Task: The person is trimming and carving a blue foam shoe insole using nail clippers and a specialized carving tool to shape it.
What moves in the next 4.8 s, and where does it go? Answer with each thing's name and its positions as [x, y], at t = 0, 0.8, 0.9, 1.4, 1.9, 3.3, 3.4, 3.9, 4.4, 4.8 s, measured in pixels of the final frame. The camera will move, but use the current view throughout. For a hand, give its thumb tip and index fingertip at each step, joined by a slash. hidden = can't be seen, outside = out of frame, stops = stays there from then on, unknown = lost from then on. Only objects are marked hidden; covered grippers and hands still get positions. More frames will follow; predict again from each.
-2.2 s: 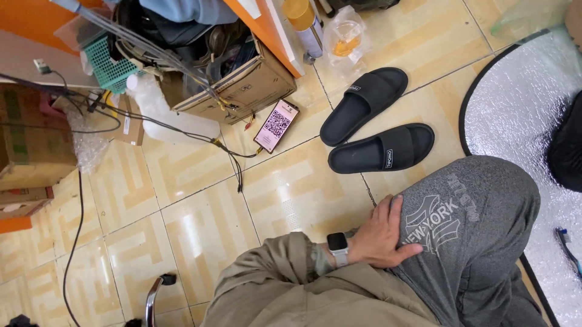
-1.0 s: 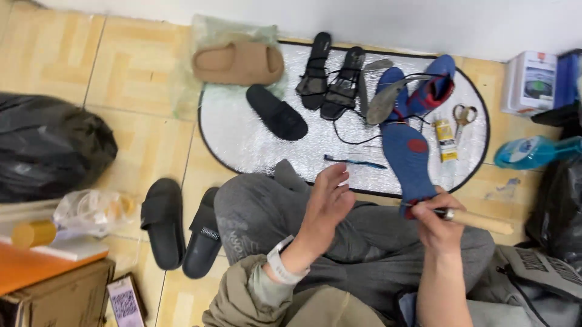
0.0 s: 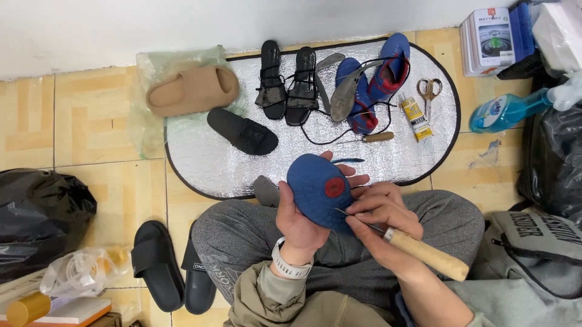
blue foam insole with red pads: [322, 193] [323, 196] [322, 197] [325, 202] [321, 206] [336, 220] [338, 222] [309, 221] [313, 169] [319, 173]
wooden-handled carving tool: [415, 249] [417, 261] [419, 257] [440, 259] [431, 268] [451, 262] [456, 263] [543, 216] [417, 130] [417, 130]
gray backpack: [529, 265] [529, 265] [529, 265] [529, 265] [529, 265] [529, 265] [529, 265] [529, 265] [529, 265] outside
left hand: [279, 181]/[327, 151] [281, 193]/[324, 155] [280, 194]/[323, 155] [279, 194]/[322, 158] [280, 193]/[325, 163] [288, 197]/[340, 173] [292, 196]/[345, 175] [280, 187]/[312, 186] [303, 147]/[305, 146] [307, 150]/[298, 141]
right hand: [349, 222]/[361, 225] [353, 217]/[363, 226] [352, 217]/[361, 224] [370, 215]/[381, 223] [360, 228]/[373, 233] [370, 234]/[386, 240] [373, 236]/[387, 237] [454, 186]/[467, 187] [385, 164]/[391, 161] outside

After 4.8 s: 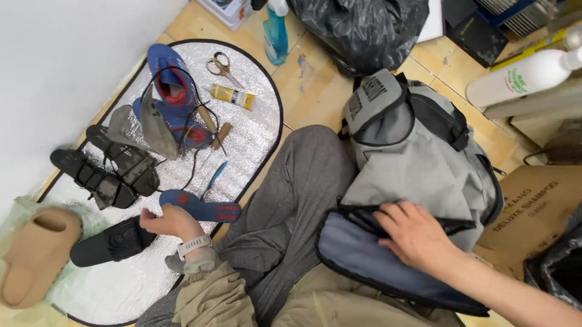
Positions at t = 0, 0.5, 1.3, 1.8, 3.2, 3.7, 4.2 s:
blue foam insole with red pads: [200, 208] [188, 206] stops
gray backpack: [414, 173] [474, 213] [465, 227] [553, 326] [406, 170] [406, 165] [411, 155]
left hand: [164, 207]/[149, 209] [384, 213]/[355, 188] [374, 244]/[358, 259] outside/[403, 223] unknown
right hand: [386, 245]/[373, 213] [487, 167]/[496, 169] [444, 199]/[439, 188] [524, 285]/[522, 285] [334, 142]/[339, 146] [348, 139]/[354, 140] [356, 144]/[365, 146]

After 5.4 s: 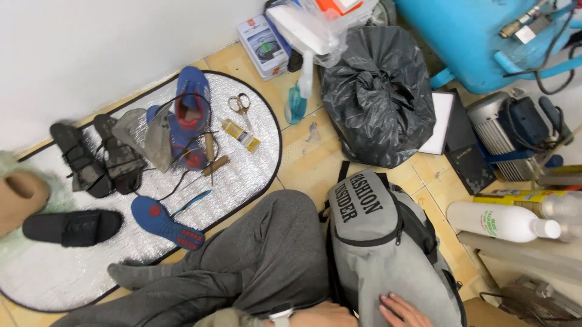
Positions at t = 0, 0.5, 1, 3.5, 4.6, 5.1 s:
gray backpack: [387, 250] [360, 191] hidden hidden hidden hidden

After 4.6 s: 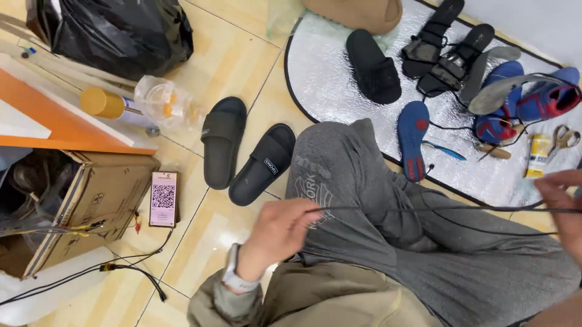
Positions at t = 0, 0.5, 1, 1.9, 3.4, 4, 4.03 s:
black USB cable: [427, 209] [256, 230] [288, 182] [228, 246] [319, 315] [343, 318] [344, 317]
smartphone: [164, 198] [164, 198] [164, 198] [164, 198] [225, 190] [243, 186] [243, 186]
left hand: [317, 218]/[317, 210] [137, 229]/[132, 241] [179, 198]/[149, 192] [255, 237]/[256, 247] [233, 192]/[226, 175] [252, 190]/[240, 170] [253, 190]/[240, 171]

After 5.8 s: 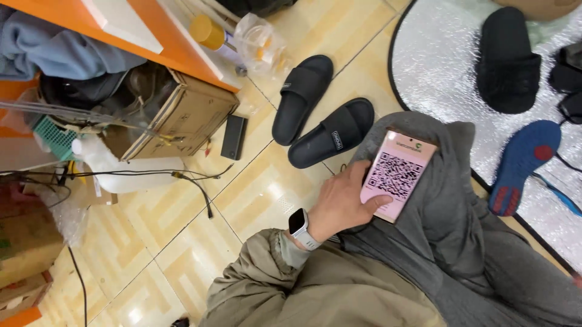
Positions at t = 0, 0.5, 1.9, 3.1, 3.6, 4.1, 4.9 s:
black USB cable: [344, 169] [344, 169] [319, 231] hidden outside outside outside
smartphone: [397, 176] [387, 183] [387, 183] [373, 150] outside outside outside
black power bank: [234, 137] [233, 144] [301, 173] outside hidden outside outside
left hand: [391, 196]/[367, 163] [243, 162]/[221, 148] [305, 178]/[305, 167] [375, 181]/[350, 125] unknown

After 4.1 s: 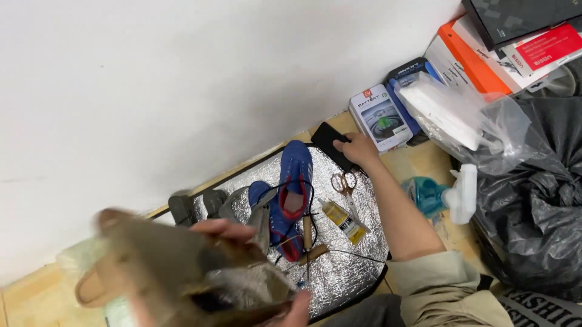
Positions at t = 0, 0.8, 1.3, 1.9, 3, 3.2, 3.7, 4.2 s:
black USB cable: [355, 255] [407, 227] stops
smartphone: [200, 272] [358, 221] [338, 254] [325, 251] [319, 251] [321, 251] [317, 253] [316, 253]
left hand: [318, 284]/[318, 284] [368, 273]/[323, 223] [303, 261]/[323, 231] [294, 263]/[310, 230] [286, 261]/[305, 234] [286, 259]/[304, 233] [282, 261]/[301, 234] [279, 260]/[300, 234]
right hand: [336, 143]/[346, 139] [356, 249]/[369, 197] [358, 255]/[349, 232] [336, 254]/[334, 231] [351, 259]/[338, 229] [354, 258]/[341, 230] [335, 289]/[337, 232] [326, 292]/[335, 233]

